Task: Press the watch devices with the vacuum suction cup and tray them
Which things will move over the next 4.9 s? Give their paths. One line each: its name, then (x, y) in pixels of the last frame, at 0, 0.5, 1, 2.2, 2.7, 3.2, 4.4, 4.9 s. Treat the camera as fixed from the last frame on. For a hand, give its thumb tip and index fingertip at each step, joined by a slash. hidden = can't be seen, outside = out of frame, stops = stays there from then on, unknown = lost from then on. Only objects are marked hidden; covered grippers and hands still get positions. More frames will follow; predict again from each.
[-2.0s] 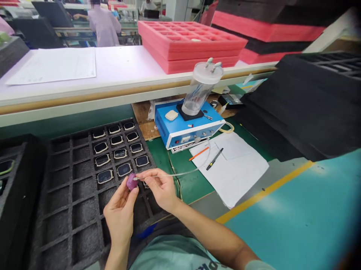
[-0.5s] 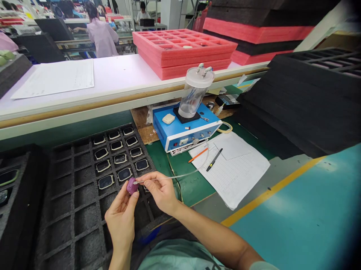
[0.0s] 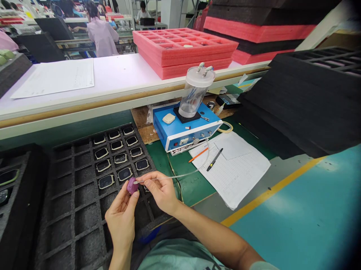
purple smartwatch body: (133, 185) (132, 186) (132, 186) (130, 194) (134, 191) (135, 191) (133, 184) (134, 190)
clear vacuum tube with suction tip: (189, 173) (189, 174) (190, 174) (184, 181) (183, 180) (186, 180) (178, 175) (180, 175)
left hand: (137, 191)/(127, 181) (138, 191)/(128, 181) (138, 191)/(127, 181) (130, 197)/(127, 184) (135, 195)/(130, 182) (136, 195)/(132, 183) (132, 191)/(125, 181) (134, 190)/(128, 181)
right hand: (145, 181)/(141, 180) (145, 181)/(141, 181) (144, 182)/(141, 181) (140, 189)/(135, 192) (142, 188)/(137, 190) (145, 186)/(141, 190) (162, 197)/(162, 201) (159, 192)/(155, 195)

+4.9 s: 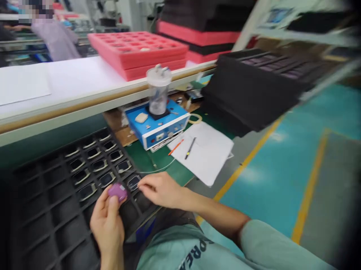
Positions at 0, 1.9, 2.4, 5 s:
purple smartwatch body: (117, 193) (118, 194) (112, 200) hidden
left hand: (117, 193)/(111, 187) (119, 195)/(115, 186) (107, 200)/(120, 187) unknown
right hand: (142, 189)/(138, 193) (123, 196)/(125, 186) (166, 164)/(165, 163) (194, 97)/(191, 103)

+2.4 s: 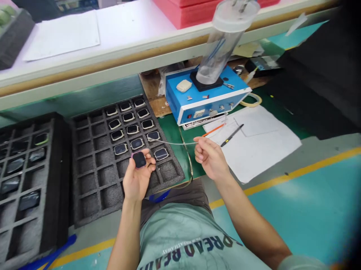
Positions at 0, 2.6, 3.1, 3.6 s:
clear vacuum tube with suction tip: (189, 143) hidden hidden (185, 157)
black foam tray of dark watches: (24, 184) (24, 184) (24, 184) outside
right hand: (199, 140)/(196, 140) (268, 54)/(254, 67) (212, 131)/(210, 134) (192, 165)/(194, 155)

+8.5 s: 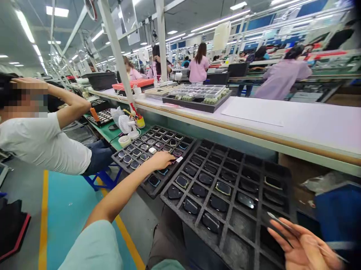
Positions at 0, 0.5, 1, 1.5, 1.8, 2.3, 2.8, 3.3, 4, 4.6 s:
clear vacuum tube with suction tip: (293, 234) outside outside outside outside outside outside outside outside outside
purple smartwatch body: hidden (255, 199) (273, 204) (285, 208) (285, 208) (284, 208) (285, 208) (284, 208) (281, 209) (285, 208)
right hand: (301, 231)/(290, 229) (317, 236)/(303, 229) (315, 235)/(303, 225) (315, 234)/(301, 225) (313, 233)/(301, 224) (311, 232)/(302, 224) (318, 229)/(306, 220) (316, 228)/(304, 219) (311, 229)/(299, 222) (317, 227)/(299, 217)

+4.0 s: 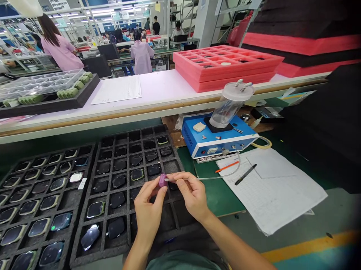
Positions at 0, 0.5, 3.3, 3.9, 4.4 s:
clear vacuum tube with suction tip: (213, 178) (216, 174) (205, 186) (207, 179) (219, 181)
purple smartwatch body: (76, 177) (76, 177) (70, 193) (145, 190) (162, 180)
left hand: (166, 187)/(163, 177) (167, 184)/(162, 174) (74, 189)/(83, 179) (149, 184)/(147, 175) (167, 184)/(160, 174)
right hand: (179, 180)/(174, 180) (179, 177)/(172, 176) (236, 177)/(228, 178) (184, 178)/(182, 173) (180, 179)/(179, 178)

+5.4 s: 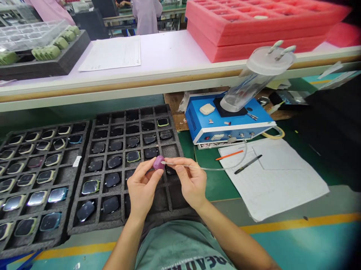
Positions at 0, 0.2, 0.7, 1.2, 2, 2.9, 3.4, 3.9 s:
clear vacuum tube with suction tip: (217, 169) (217, 169) (218, 170) (217, 168) (222, 163) (219, 167) (220, 168) (222, 165)

